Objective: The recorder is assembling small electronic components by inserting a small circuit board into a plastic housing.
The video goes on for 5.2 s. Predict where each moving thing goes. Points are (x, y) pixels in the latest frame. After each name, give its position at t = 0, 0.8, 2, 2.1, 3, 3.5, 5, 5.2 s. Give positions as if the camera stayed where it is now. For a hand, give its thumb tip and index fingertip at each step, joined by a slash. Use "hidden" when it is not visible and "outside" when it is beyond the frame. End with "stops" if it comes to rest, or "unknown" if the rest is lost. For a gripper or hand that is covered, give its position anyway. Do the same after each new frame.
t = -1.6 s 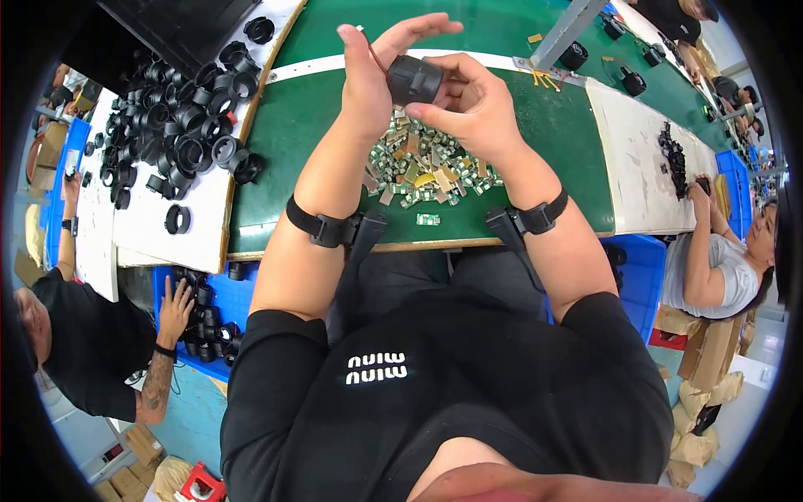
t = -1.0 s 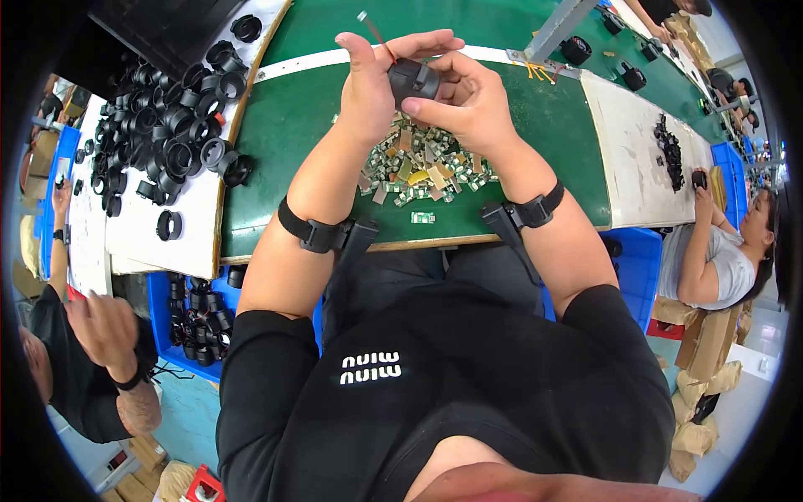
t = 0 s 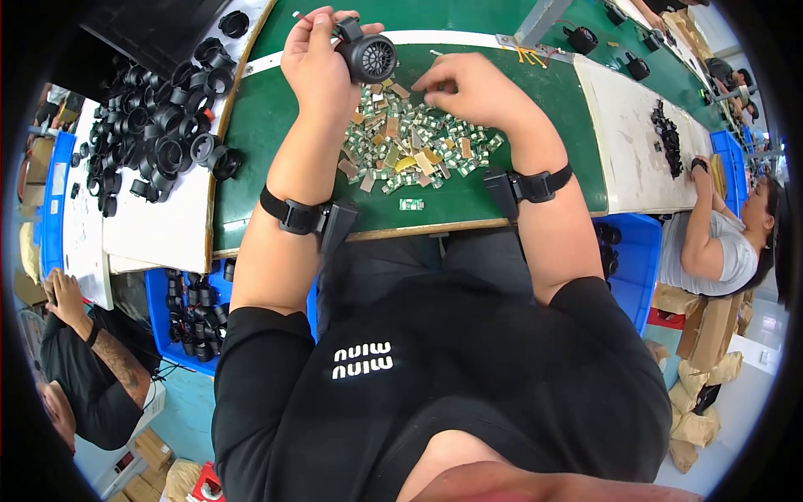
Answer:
black plastic housing: (370, 56) (413, 100) (395, 54) (428, 2) (479, 2) stops
black plastic housing: hidden hidden hidden hidden hidden (655, 176) (423, 39) (428, 43)
black wired motor insert: hidden hidden hidden hidden hidden (196, 170) (400, 24) (414, 32)
small circuit board: hidden (435, 35) hidden hidden outside stops
left hand: (318, 17)/(332, 15) (420, 45)/(420, 47) (369, 17)/(353, 7) (350, 24)/(325, 8) (249, 296)/(240, 290) (163, 208)/(195, 93) (389, 35)/(396, 3) (394, 36)/(413, 5)
right hand: (425, 96)/(424, 88) (439, 36)/(436, 37) (427, 38)/(405, 28) outside (578, 266)/(582, 267) (646, 188)/(665, 138) (446, 11)/(421, 40) (448, 11)/(428, 42)

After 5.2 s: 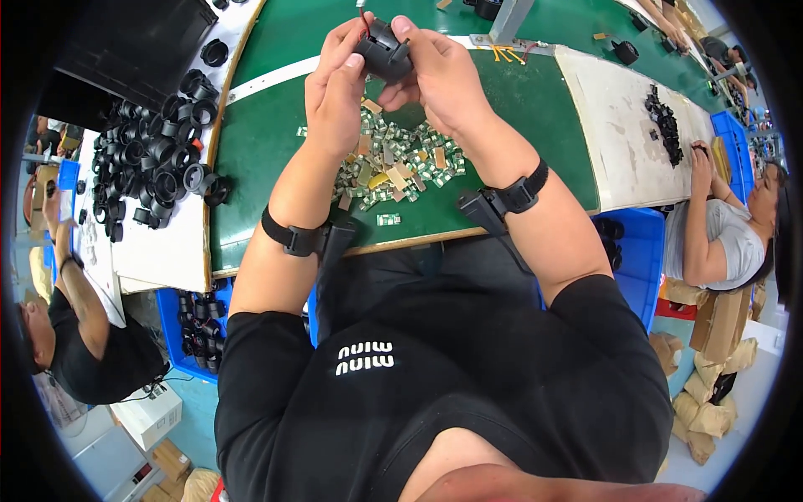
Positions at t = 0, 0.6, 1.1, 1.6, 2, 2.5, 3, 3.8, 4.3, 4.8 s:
black plastic housing: (386, 56) (375, 62) (347, 78) (379, 105) (388, 104) (385, 106) (382, 102) (383, 112) (383, 98) (381, 101)
small circuit board: hidden hidden hidden (429, 25) (398, 42) (397, 41) (393, 45) (407, 50) (401, 50) (399, 49)
left hand: (351, 55)/(368, 20) (330, 39)/(341, 14) (296, 38)/(307, 38) (367, 43)/(376, 45) (378, 60)/(383, 63) (376, 62)/(381, 67) (373, 61)/(378, 68) (387, 63)/(394, 70) (373, 58)/(379, 62) (376, 59)/(379, 65)
right hand: (400, 22)/(389, 55) (388, 30)/(374, 74) (398, 137)/(385, 126) (418, 29)/(420, 32) (404, 40)/(400, 50) (401, 40)/(398, 53) (396, 50)/(401, 60) (404, 45)/(410, 59) (395, 56)/(400, 63) (396, 53)/(395, 58)

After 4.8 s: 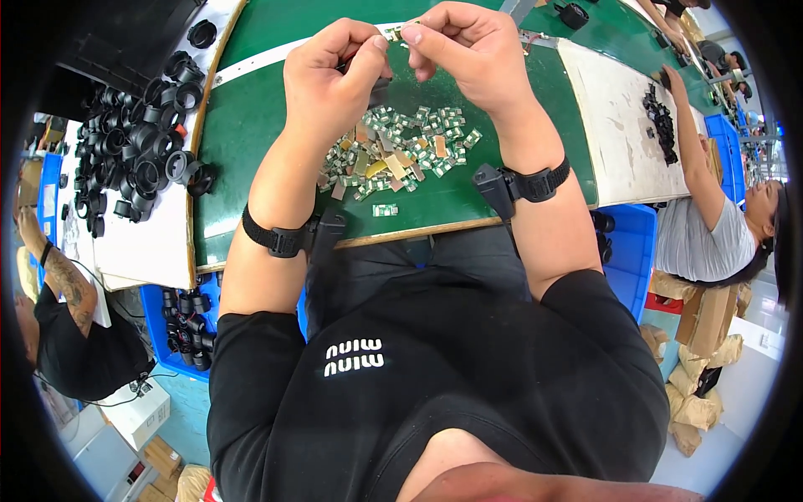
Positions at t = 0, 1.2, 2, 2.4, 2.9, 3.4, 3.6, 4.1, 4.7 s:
black plastic housing: (376, 85) (412, 69) (484, 2) stops
black plastic housing: hidden hidden hidden hidden (668, 173) (404, 13) (394, 22) (374, 34) (336, 41)
black wired motor insert: hidden hidden (204, 289) (265, 280) (246, 112) (366, 18) (356, 26) (347, 35) hidden
small circuit board: (395, 34) (422, 5) (439, 3) stops
left hand: (380, 40)/(383, 46) (367, 20)/(370, 16) (234, 291)/(210, 287) (270, 289)/(267, 274) (207, 157)/(233, 41) (367, 44)/(352, 4) (369, 53)/outside (347, 44)/outside outside
right hand: (405, 33)/(402, 39) (401, 39)/(365, 22) (653, 146)/(658, 136) (685, 243)/(684, 235) (673, 193)/(680, 157) (396, 35)/outside (397, 54)/outside (379, 67)/(375, 4) (365, 95)/(379, 85)

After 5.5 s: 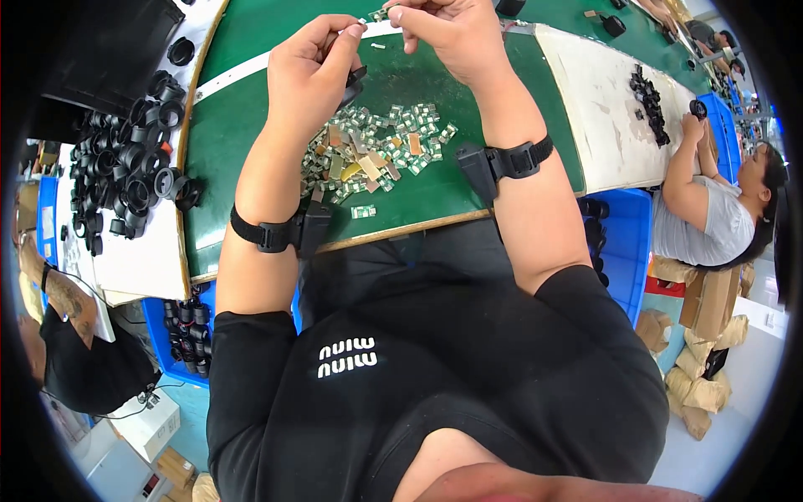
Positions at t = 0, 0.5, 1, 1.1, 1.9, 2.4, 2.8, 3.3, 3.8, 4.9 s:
black plastic housing: (353, 85) (356, 87) (357, 88) (357, 86) outside outside stops
black plastic housing: hidden hidden hidden hidden hidden hidden hidden (587, 217) (625, 183) (341, 28)
small circuit board: (379, 14) (376, 23) (375, 34) (372, 33) (306, 28) outside stops
left hand: (354, 31)/(358, 30) (363, 36)/(367, 35) (366, 40)/(369, 39) (363, 42)/(365, 41) (215, 45)/(217, 35) (241, 285)/(231, 280) (262, 295)/(255, 291) (204, 272)/(193, 285) (226, 283)/(198, 284) (272, 24)/(310, 17)
right hand: (391, 11)/(386, 13) (387, 19)/(386, 23) (382, 26)/(384, 39) (379, 25)/(383, 36) (323, 15)/outside (626, 175)/(639, 171) (548, 249)/(562, 244) (581, 225)/(597, 221) (658, 195)/(618, 140) (341, 54)/outside

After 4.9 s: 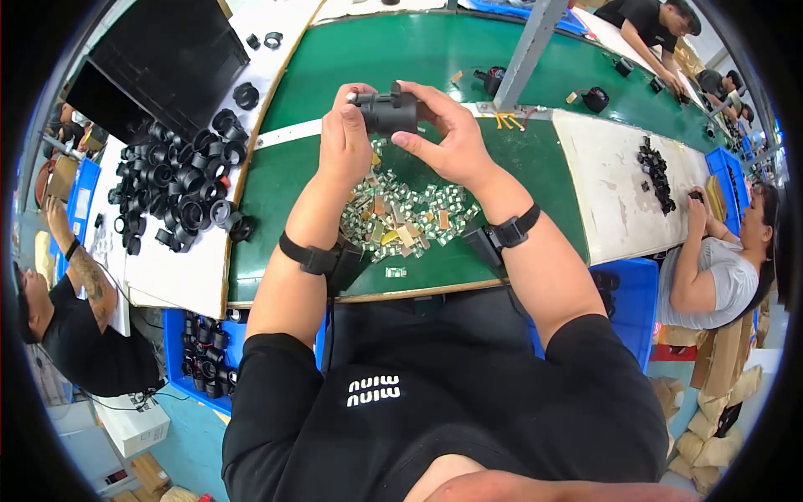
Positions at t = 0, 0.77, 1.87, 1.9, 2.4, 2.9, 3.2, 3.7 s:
black plastic housing: (398, 113) (388, 129) (376, 146) (380, 150) (384, 148) (396, 163) (398, 164) (380, 132)
black wired motor insert: (365, 112) (374, 126) hidden hidden hidden hidden hidden hidden
small circuit board: hidden hidden (424, 107) (427, 101) (418, 124) (417, 126) (415, 132) (329, 87)
left hand: (346, 102)/(372, 96) (396, 144)/(376, 75) (363, 96)/(365, 93) (371, 99)/(374, 97) (409, 133)/(409, 128) (407, 134)/(406, 134) (407, 140)/(404, 138) (347, 97)/(348, 89)
right hand: (396, 136)/(402, 83) (386, 162)/(392, 100) (427, 114)/(430, 111) (431, 105)/(432, 103) (425, 114)/(430, 123) (420, 121)/(431, 134) (420, 133)/(429, 142) (390, 117)/(373, 112)

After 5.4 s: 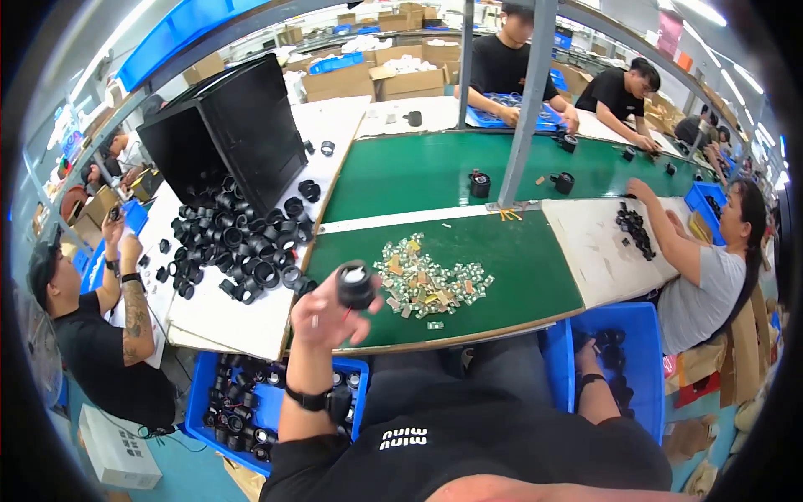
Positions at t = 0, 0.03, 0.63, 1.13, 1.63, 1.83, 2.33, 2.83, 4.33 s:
black plastic housing: hidden hidden (618, 255) (439, 218) (439, 214) (433, 220) (411, 234) (414, 245) (429, 271)
black wired motor insert: (355, 286) (363, 274) (422, 214) (418, 218) (424, 215) hidden hidden hidden hidden
left hand: (323, 304)/(359, 272) (336, 290)/(369, 254) (404, 205)/(430, 212) (420, 220)/(420, 205) (431, 221)/(425, 196) (427, 223)/(427, 200) (388, 202)/(389, 194) (394, 203)/(401, 204) (437, 232)/(440, 240)
right hand: (577, 342)/(579, 344) (577, 336)/(575, 346) (621, 277)/(625, 230) (437, 237)/(435, 200) (443, 230)/(439, 199) (438, 238)/(434, 203) (431, 236)/(429, 229) (433, 238)/(434, 237) (447, 229)/(449, 233)

